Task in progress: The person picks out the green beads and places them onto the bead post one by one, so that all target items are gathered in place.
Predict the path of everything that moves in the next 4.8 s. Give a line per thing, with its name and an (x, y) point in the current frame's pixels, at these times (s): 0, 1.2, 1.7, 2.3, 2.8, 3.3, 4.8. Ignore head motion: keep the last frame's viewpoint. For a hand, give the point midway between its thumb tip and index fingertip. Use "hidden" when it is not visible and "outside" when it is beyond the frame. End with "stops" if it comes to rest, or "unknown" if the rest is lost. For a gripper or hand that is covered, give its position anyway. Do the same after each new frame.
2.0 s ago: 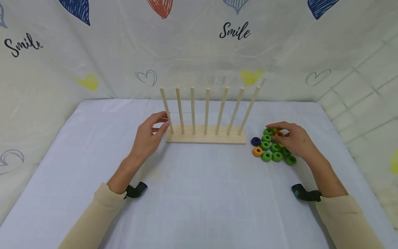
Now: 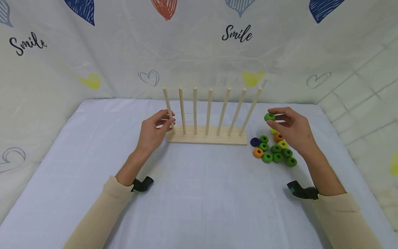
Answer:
green wooden bead: (270, 118) (272, 105) (273, 100) (275, 93) (272, 89) (268, 88) (243, 134)
right hand: (274, 117) (276, 105) (278, 100) (281, 93) (278, 89) (273, 87) (264, 97)

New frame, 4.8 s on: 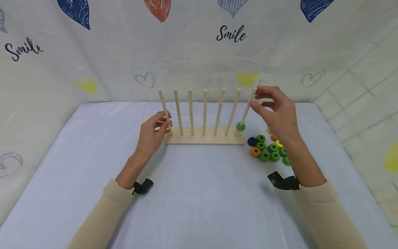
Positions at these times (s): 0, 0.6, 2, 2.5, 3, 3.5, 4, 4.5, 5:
right hand: (259, 96) (261, 101) (273, 118) (272, 125) (271, 131) (271, 135) (269, 138) (268, 141) (265, 142)

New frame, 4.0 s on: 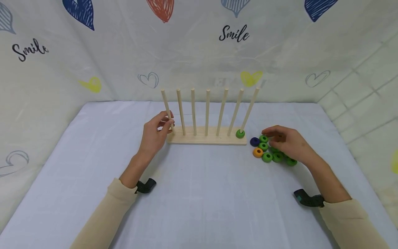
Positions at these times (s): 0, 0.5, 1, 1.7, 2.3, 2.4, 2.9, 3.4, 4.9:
green wooden bead: (264, 139) (263, 140) (262, 141) (265, 130) (268, 116) (267, 115) (270, 108) (268, 103) (267, 85)
right hand: (272, 139) (271, 141) (268, 143) (270, 131) (272, 116) (272, 116) (275, 109) (274, 104) (274, 86)

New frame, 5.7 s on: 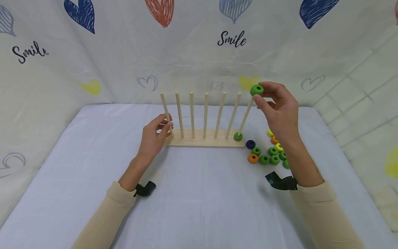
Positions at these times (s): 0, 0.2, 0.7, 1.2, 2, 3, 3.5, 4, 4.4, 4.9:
green wooden bead: (257, 90) (256, 91) (254, 94) (252, 101) (239, 133) stops
right hand: (263, 91) (262, 92) (260, 95) (258, 102) (259, 108) (262, 121) (261, 130) (261, 139) (261, 143) (261, 151)

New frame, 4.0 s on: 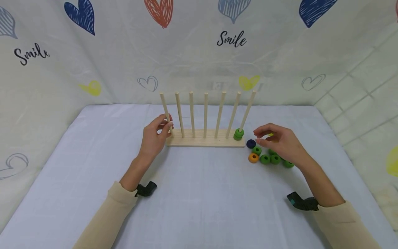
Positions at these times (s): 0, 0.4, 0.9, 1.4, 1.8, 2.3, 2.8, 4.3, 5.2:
green wooden bead: (257, 151) (257, 151) (257, 151) (256, 150) (257, 151) (257, 151) (256, 152) (260, 131) (261, 124)
right hand: (261, 138) (261, 143) (262, 150) (263, 152) (263, 153) (260, 154) (260, 155) (265, 131) (266, 124)

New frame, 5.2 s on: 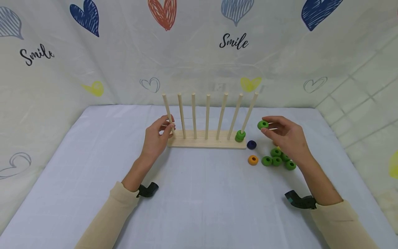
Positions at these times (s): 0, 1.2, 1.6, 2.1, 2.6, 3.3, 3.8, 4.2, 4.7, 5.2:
green wooden bead: (263, 125) (262, 113) (262, 109) (263, 103) (264, 99) (265, 94) (262, 92) (260, 91) (259, 92) (256, 95)
right hand: (268, 125) (267, 114) (268, 110) (269, 103) (271, 101) (272, 94) (269, 92) (267, 92) (266, 92) (263, 95)

